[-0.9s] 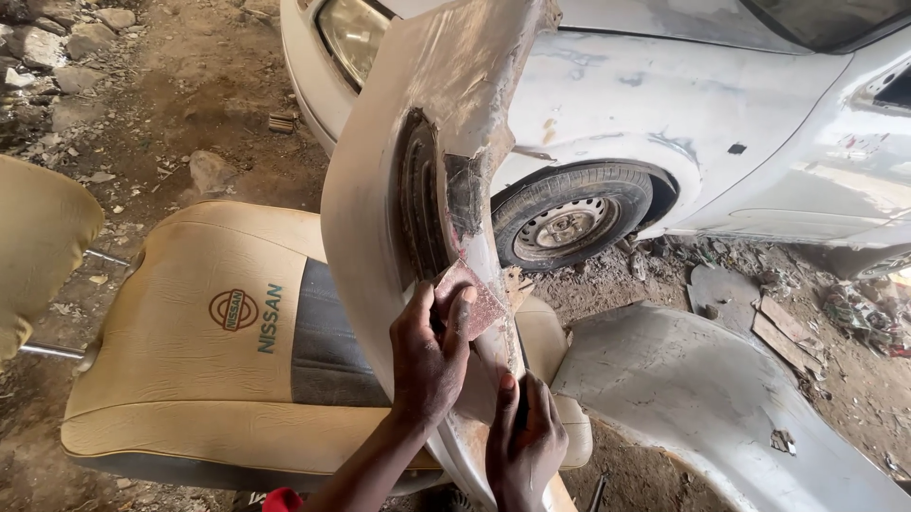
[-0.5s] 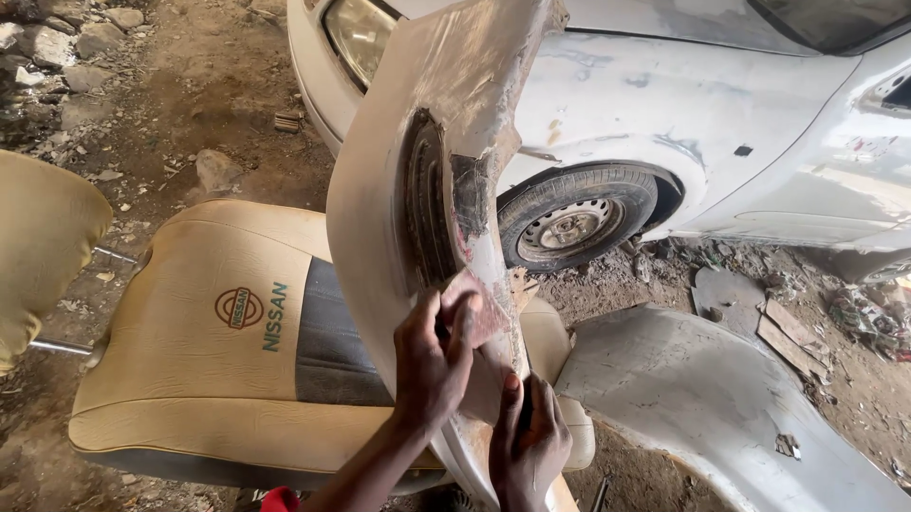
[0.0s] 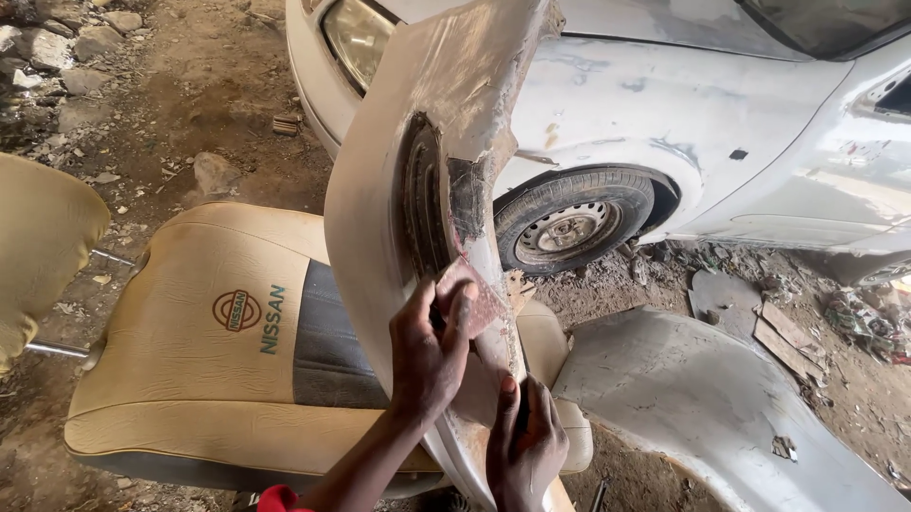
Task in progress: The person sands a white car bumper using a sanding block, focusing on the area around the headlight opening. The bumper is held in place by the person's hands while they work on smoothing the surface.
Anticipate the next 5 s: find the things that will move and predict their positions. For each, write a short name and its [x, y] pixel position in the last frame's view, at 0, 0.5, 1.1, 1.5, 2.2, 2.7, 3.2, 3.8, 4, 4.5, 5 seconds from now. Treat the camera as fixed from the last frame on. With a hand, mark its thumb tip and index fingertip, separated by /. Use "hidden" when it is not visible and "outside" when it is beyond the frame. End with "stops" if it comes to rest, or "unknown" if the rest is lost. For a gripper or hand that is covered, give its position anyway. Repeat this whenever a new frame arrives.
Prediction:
reddish sandpaper piece: [468, 296] [458, 290] [463, 318] [463, 319] [452, 288] [453, 289] [461, 289] [466, 322] [461, 299] [457, 295] [453, 297]
left hand: [466, 292]/[460, 307] [454, 287]/[458, 294] [457, 306]/[462, 322] [460, 309]/[460, 327] [452, 283]/[439, 306] [451, 284]/[445, 307] [456, 282]/[447, 309] [462, 311]/[458, 332] [459, 292]/[456, 312] [456, 288]/[452, 310] [449, 289]/[455, 302]

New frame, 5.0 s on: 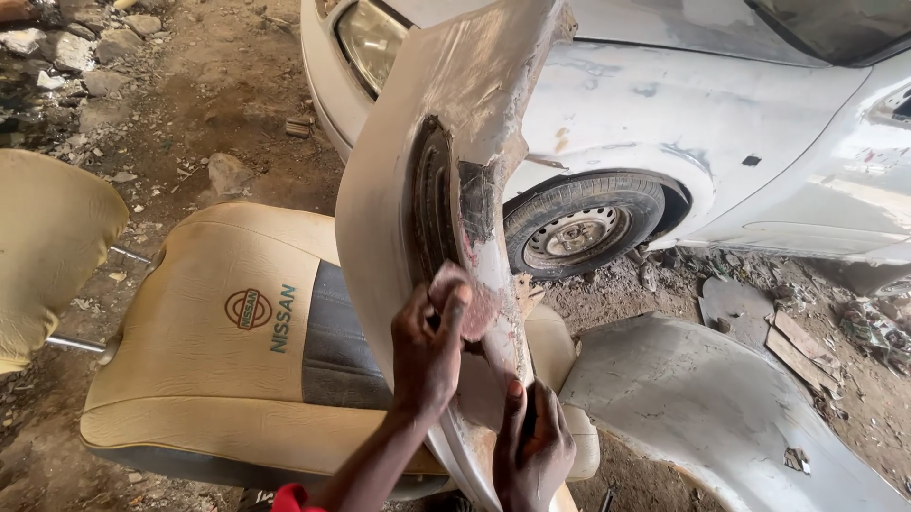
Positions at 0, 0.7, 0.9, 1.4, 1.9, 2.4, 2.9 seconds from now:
reddish sandpaper piece: [464, 300] [476, 316] [467, 295] [476, 315] [478, 324] [483, 336] [478, 328]
left hand: [460, 292]/[466, 304] [473, 302]/[466, 326] [465, 289]/[459, 313] [474, 309]/[472, 329] [476, 314]/[476, 329] [479, 324]/[475, 344] [474, 319]/[469, 336]

